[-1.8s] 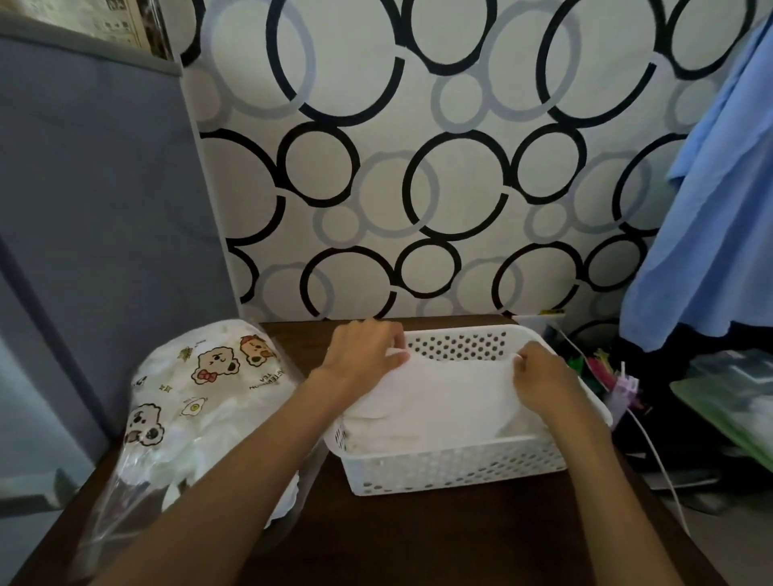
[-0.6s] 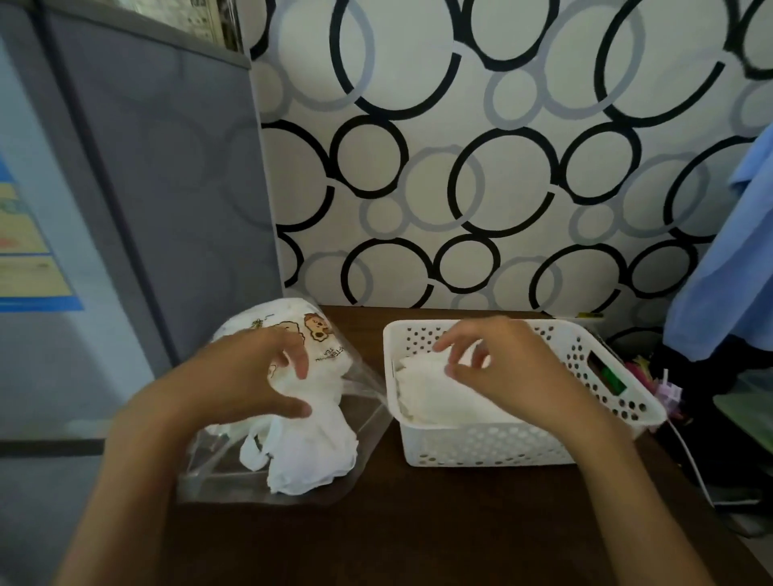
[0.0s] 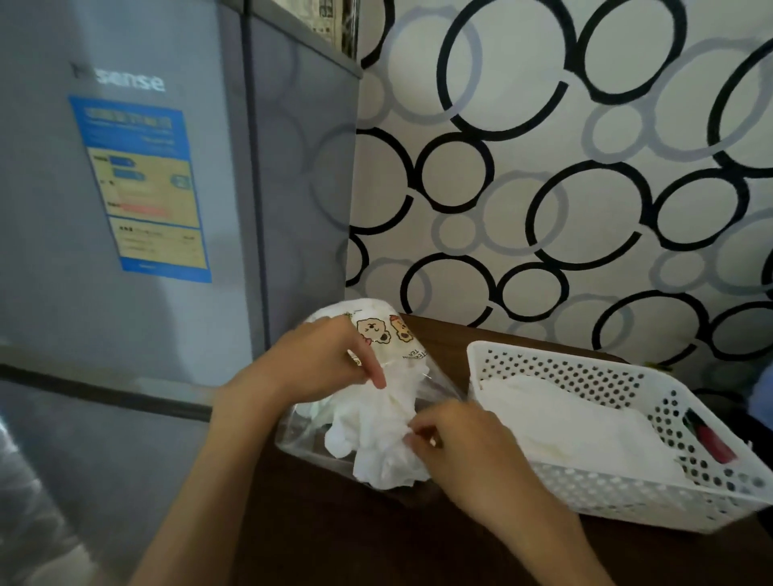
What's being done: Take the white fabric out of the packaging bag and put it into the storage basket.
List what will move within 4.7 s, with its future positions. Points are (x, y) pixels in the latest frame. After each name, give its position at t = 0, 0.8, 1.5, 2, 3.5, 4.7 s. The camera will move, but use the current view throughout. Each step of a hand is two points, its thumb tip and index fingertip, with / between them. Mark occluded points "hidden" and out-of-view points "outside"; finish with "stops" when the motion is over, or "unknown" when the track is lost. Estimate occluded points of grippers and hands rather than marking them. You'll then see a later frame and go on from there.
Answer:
white fabric glove: (380, 423) (429, 391) (448, 393) (545, 374) (623, 338) (582, 432)
left hand: (370, 371)/(393, 383) (427, 348)/(424, 356) (432, 353)/(412, 349) (450, 325)/(458, 339) (518, 254)/(519, 259) (535, 454)/(530, 392)
right hand: (397, 422)/(392, 422) (420, 404)/(445, 314) (472, 366)/(461, 351) (584, 330)/(562, 312) (684, 305)/(671, 309) (611, 468)/(601, 422)

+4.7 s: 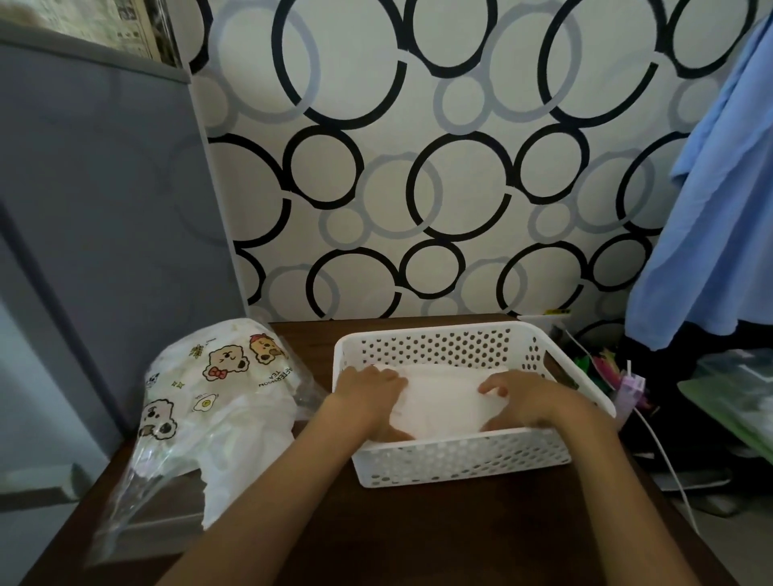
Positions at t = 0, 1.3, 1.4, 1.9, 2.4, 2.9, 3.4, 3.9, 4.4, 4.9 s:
white fabric glove: (444, 402) (417, 406) (417, 406) (417, 406) (417, 406) (417, 406) (417, 406) hidden hidden hidden
white fabric glove: hidden (191, 457) (213, 446) (271, 396) (289, 387) (403, 348) (409, 314) (445, 383) (454, 394) (449, 392)
left hand: (413, 435)/(409, 372) (209, 419)/(237, 395) (219, 435)/(237, 397) (269, 358)/(282, 361) (268, 359)/(281, 356) (356, 302)/(370, 307) (338, 265)/(355, 283) (395, 336)/(397, 339) (409, 349)/(413, 342) (417, 402)/(408, 368)
right hand: (480, 427)/(475, 384) (268, 416)/(259, 426) (279, 402)/(266, 424) (347, 358)/(316, 354) (356, 326)/(350, 327) (495, 266)/(480, 264) (483, 263)/(466, 265) (489, 355)/(483, 343) (524, 351)/(512, 320) (474, 405)/(463, 349)

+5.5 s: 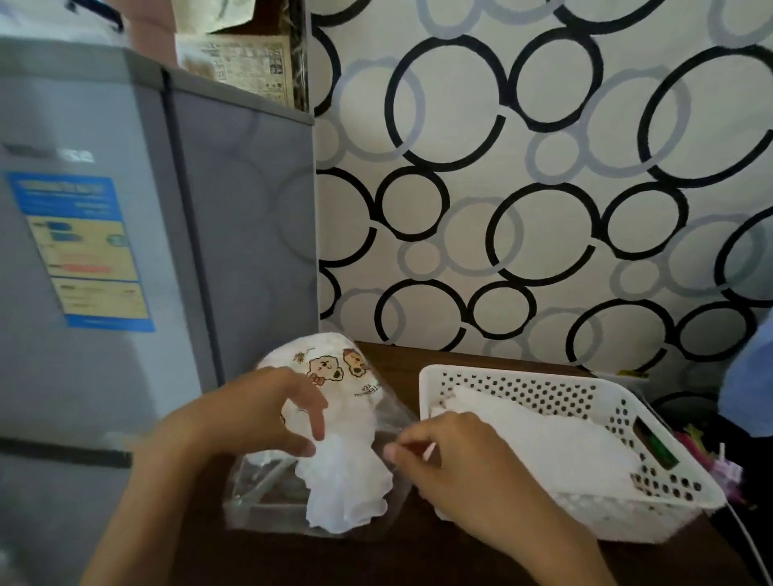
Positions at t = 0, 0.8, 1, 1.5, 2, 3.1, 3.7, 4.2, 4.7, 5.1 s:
white fabric glove: hidden (306, 436) (332, 437) (369, 410) (393, 409) (637, 362) (599, 353) (552, 428) (564, 440) (552, 447)
left hand: (320, 450)/(325, 443) (372, 451)/(347, 383) (335, 432)/(349, 384) (379, 396)/(381, 377) (380, 363)/(396, 363) (522, 315)/(537, 330) (478, 274)/(477, 288) (502, 377)/(482, 374) (490, 442)/(488, 436) (494, 479)/(500, 406)
right hand: (374, 442)/(376, 450) (349, 438)/(353, 439) (387, 421)/(392, 417) (422, 362)/(413, 369) (452, 372)/(436, 358) (692, 313)/(684, 312) (612, 317)/(599, 321) (592, 388)/(600, 395) (608, 437)/(606, 410) (553, 480)/(559, 420)

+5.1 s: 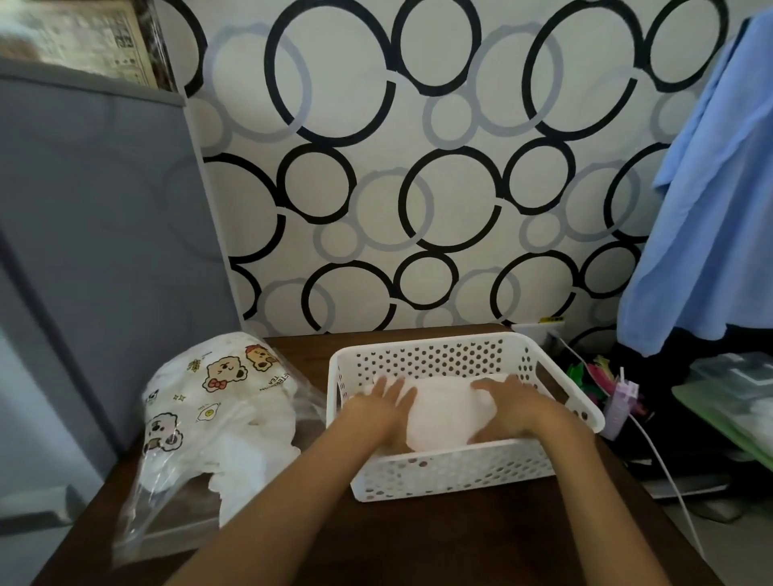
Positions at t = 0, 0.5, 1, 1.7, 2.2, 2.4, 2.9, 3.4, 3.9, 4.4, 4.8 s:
white fabric glove: (447, 411) (329, 442) (329, 442) (329, 442) (329, 442) (329, 442) (329, 442) (329, 442) hidden hidden hidden
white fabric glove: hidden hidden (197, 476) (250, 414) (290, 373) (308, 394) (421, 352) (370, 323) (430, 395) (455, 402) (456, 412)
left hand: (414, 449)/(417, 377) (241, 466)/(262, 437) (209, 472)/(246, 419) (258, 356)/(268, 369) (288, 363)/(286, 345) (286, 351)/(298, 363) (381, 305)/(383, 332) (305, 261)/(318, 280) (404, 349)/(394, 343) (433, 401)/(424, 367) (422, 449)/(419, 374)
right hand: (468, 438)/(472, 379) (370, 393)/(357, 371) (243, 462)/(247, 452) (320, 363)/(296, 372) (349, 314)/(339, 328) (395, 301)/(379, 306) (503, 276)/(488, 286) (450, 279)/(435, 294) (503, 353)/(508, 356) (503, 349)/(498, 336) (475, 377)/(467, 362)

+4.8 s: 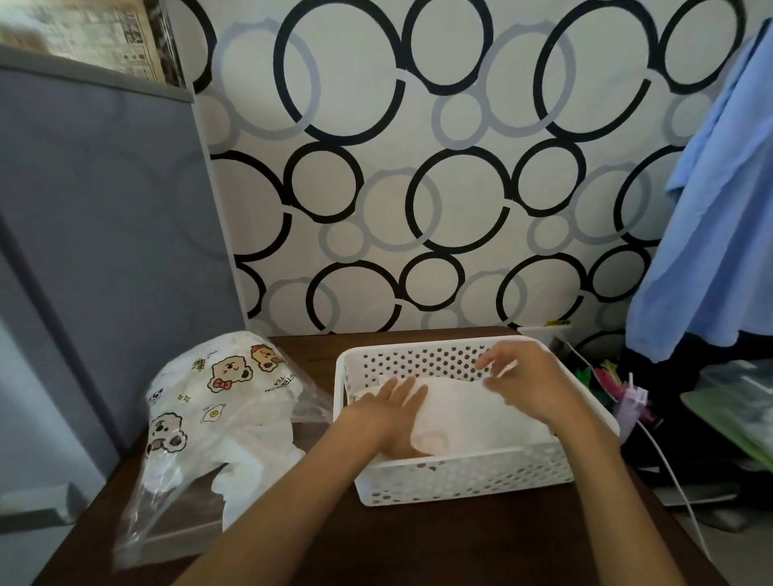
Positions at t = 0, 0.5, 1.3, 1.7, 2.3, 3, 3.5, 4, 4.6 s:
white fabric glove: (465, 417) (436, 410) (450, 425) (450, 425) (450, 425) (450, 425) (450, 425) hidden hidden
white fabric glove: hidden hidden (208, 473) (225, 431) (234, 446) (377, 368) (420, 339) (450, 403) (452, 409)
left hand: (429, 453)/(425, 376) (415, 437)/(407, 374) (173, 453)/(236, 434) (219, 468)/(230, 417) (279, 366)/(283, 359) (331, 340)/(339, 348) (345, 285)/(355, 303) (411, 356)/(403, 351) (435, 439)/(419, 375)
right hand: (484, 381)/(476, 365) (470, 420)/(469, 376) (237, 472)/(243, 457) (285, 379)/(262, 398) (253, 408)/(297, 336) (463, 284)/(452, 297) (498, 268)/(479, 275) (512, 346)/(511, 348) (470, 415)/(463, 373)

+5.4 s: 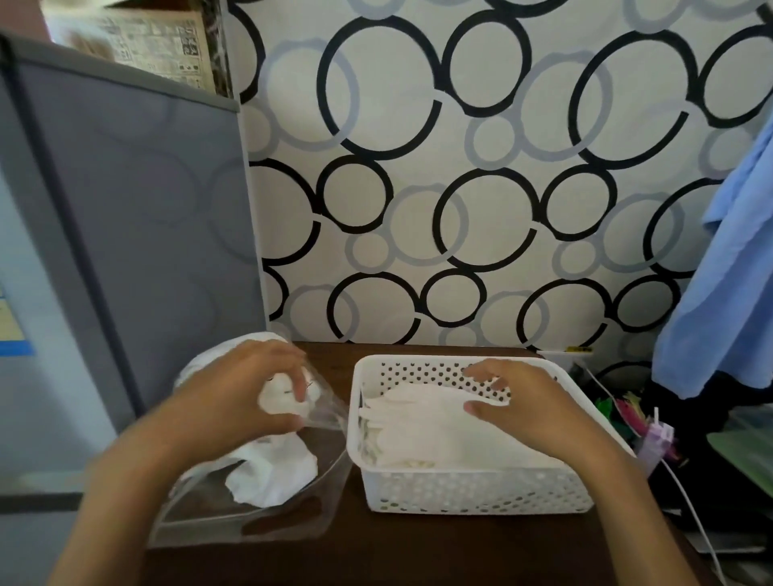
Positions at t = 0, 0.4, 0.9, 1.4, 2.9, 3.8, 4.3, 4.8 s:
white fabric glove: (272, 469) (272, 469) (251, 474) (286, 473) (299, 435) (432, 407) (482, 384) (461, 337)
left hand: (319, 423)/(310, 403) (214, 425)/(233, 438) (230, 429)/(266, 415) (293, 427)/(296, 423) (267, 407)/(289, 420) (444, 399)/(409, 343) (445, 354)/(443, 365) (375, 270)/(401, 289)
right hand: (459, 399)/(457, 366) (289, 449)/(272, 438) (248, 469)/(258, 460) (294, 414)/(293, 426) (294, 423)/(306, 390) (465, 334)/(457, 335) (531, 312)/(524, 331) (546, 282)/(538, 317)

